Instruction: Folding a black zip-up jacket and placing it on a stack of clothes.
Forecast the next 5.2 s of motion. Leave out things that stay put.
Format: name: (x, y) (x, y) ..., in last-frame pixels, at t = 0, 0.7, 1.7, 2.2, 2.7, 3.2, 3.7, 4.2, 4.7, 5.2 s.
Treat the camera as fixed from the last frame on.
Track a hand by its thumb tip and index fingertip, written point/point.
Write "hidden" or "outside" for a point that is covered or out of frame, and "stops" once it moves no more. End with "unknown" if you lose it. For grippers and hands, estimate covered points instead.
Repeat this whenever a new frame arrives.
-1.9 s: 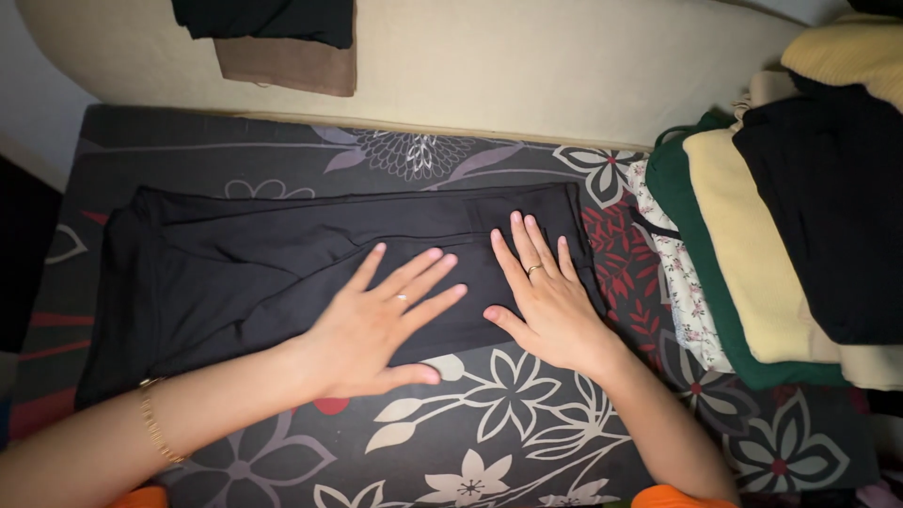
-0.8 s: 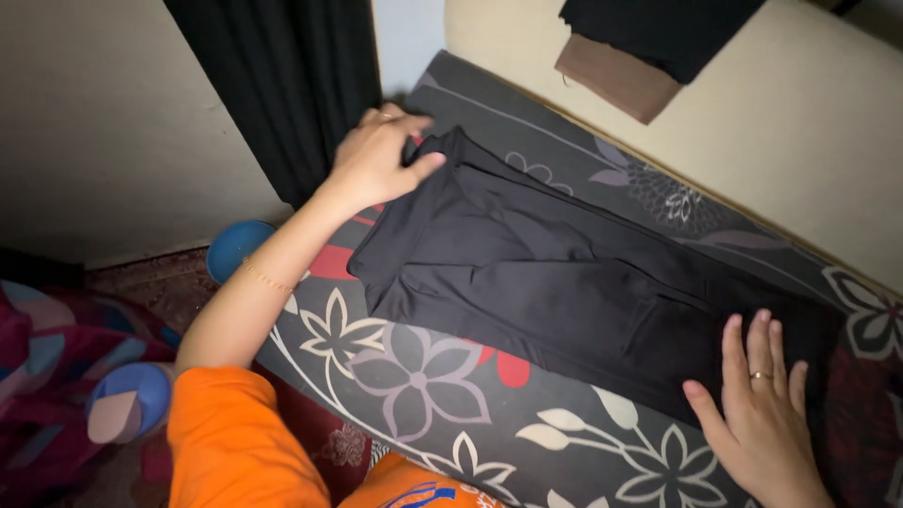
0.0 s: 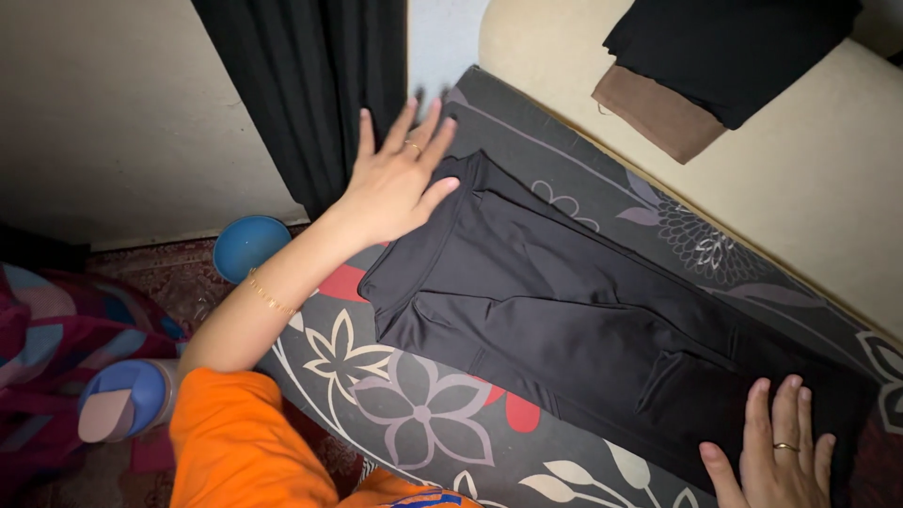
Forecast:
black zip-up jacket: (593, 327) (593, 327) (560, 274) (577, 277) (608, 296) (518, 278) (508, 309) (524, 307) stops
left hand: (451, 182)/(447, 120) (649, 429)/(718, 280) (810, 404)/(816, 368) (849, 404)/(857, 368) (824, 314)/(855, 317) (369, 221)/(418, 203) (432, 298)/(452, 215) (476, 294)/(454, 179) (513, 351)/(509, 228) (508, 354)/(508, 228)
right hand: (701, 440)/(763, 384) (851, 483)/outside outside (835, 402)/(816, 356) (872, 427)/(830, 328) (451, 335)/(455, 252) (510, 366)/(537, 279) (639, 262)/(651, 207) (620, 254)/(640, 255) (520, 314)/(543, 236)

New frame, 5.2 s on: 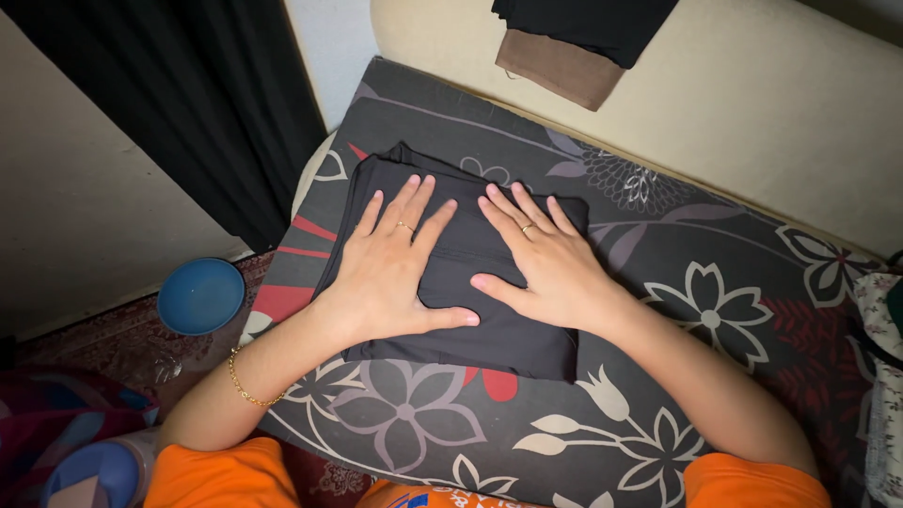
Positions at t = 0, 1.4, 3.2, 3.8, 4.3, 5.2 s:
black zip-up jacket: (460, 265) (460, 265) outside (714, 314) stops
left hand: (472, 319)/(447, 201) (472, 267)/(470, 166) unknown
right hand: (478, 280)/(483, 201) (642, 284)/(635, 244) outside (715, 436)/(744, 368) (699, 310)/(730, 251) (657, 413)/(641, 360)

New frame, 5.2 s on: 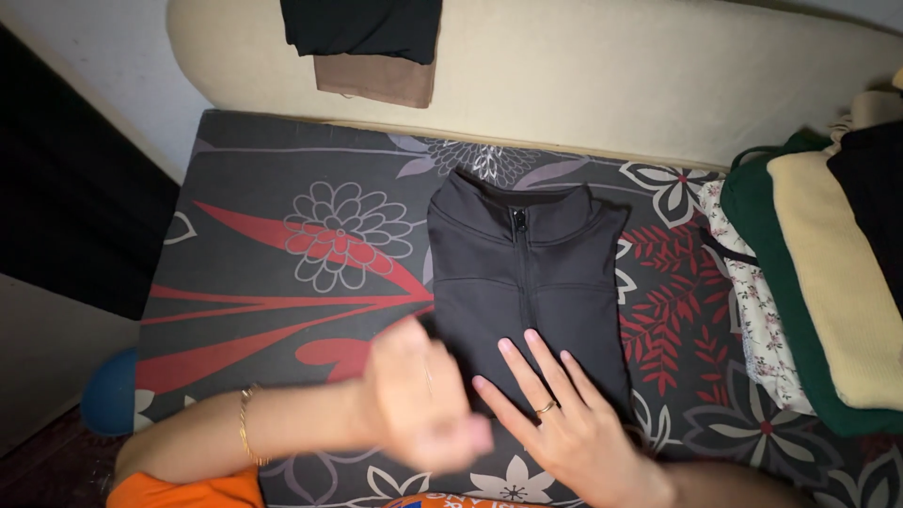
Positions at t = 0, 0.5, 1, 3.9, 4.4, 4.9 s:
black zip-up jacket: (526, 303) (525, 297) (509, 379) outside outside outside
left hand: (488, 423)/(436, 414) (529, 360)/(568, 388) (476, 301)/(523, 311) unknown
right hand: (518, 412)/(483, 369) (576, 393)/(542, 345) outside/(522, 479) unknown

